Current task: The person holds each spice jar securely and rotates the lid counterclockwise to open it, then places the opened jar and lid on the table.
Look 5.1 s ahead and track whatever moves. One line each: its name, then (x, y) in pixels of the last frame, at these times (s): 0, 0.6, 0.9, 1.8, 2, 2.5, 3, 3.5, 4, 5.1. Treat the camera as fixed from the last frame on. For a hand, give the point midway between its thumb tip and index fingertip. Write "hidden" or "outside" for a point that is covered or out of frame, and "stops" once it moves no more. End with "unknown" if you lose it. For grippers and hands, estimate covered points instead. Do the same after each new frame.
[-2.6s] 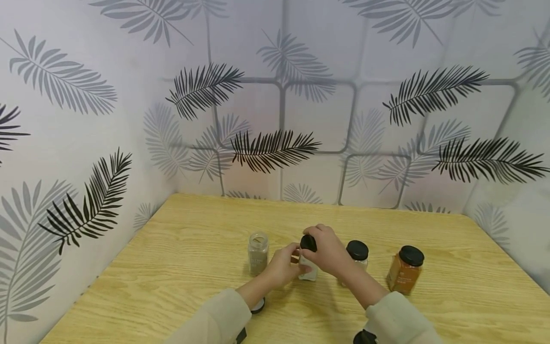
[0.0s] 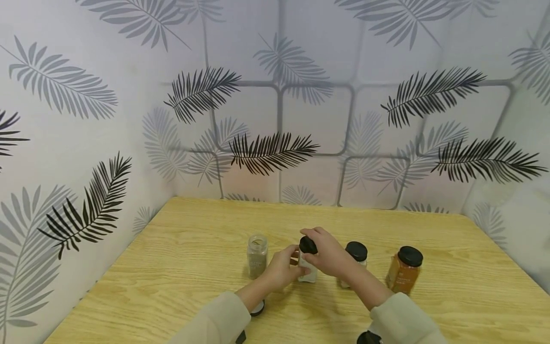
black lid of white spice jar: (308, 245) (308, 243) (307, 244) (307, 245) (307, 245) (307, 245) (309, 244) (316, 243) (323, 249) (325, 275)
right hand: (301, 237) (300, 238) (300, 239) (299, 239) (300, 239) (300, 242) (302, 239) (307, 237) (314, 244) (316, 267)

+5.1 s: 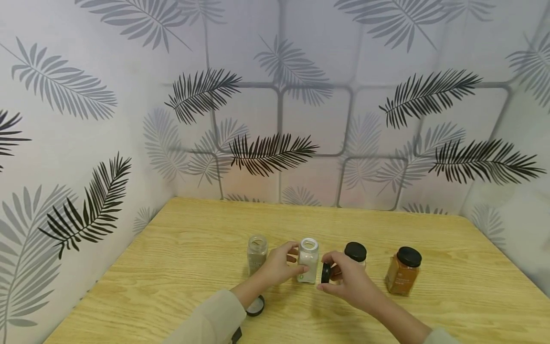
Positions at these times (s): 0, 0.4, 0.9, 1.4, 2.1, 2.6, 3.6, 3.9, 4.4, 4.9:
black lid of white spice jar: (326, 274) (324, 285) (315, 296) (309, 303) (304, 304) (306, 306) stops
left hand: (304, 249) (304, 248) (304, 249) (303, 249) (303, 250) (303, 249) (303, 249) (302, 250) (298, 253) (296, 261)
right hand: (317, 266) (316, 275) (309, 286) (304, 291) (301, 291) (302, 298) (303, 302) (304, 297) (311, 284) (324, 277)

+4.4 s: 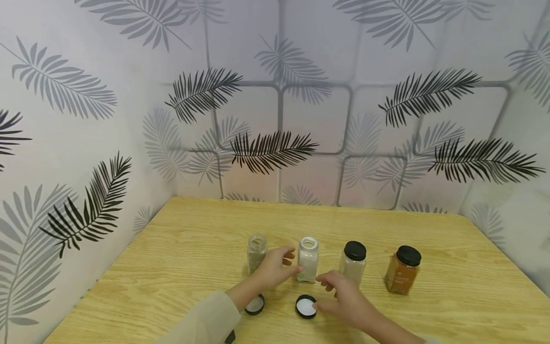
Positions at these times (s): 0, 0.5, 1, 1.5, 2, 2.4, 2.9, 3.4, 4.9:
left hand: (299, 251) (297, 260) (295, 266) (301, 273) (323, 274) (336, 272) (342, 260) (346, 254) (347, 254)
right hand: (312, 283) (324, 275) (337, 267) (349, 262) (354, 253) (354, 247) (351, 240) (348, 237) (345, 241)

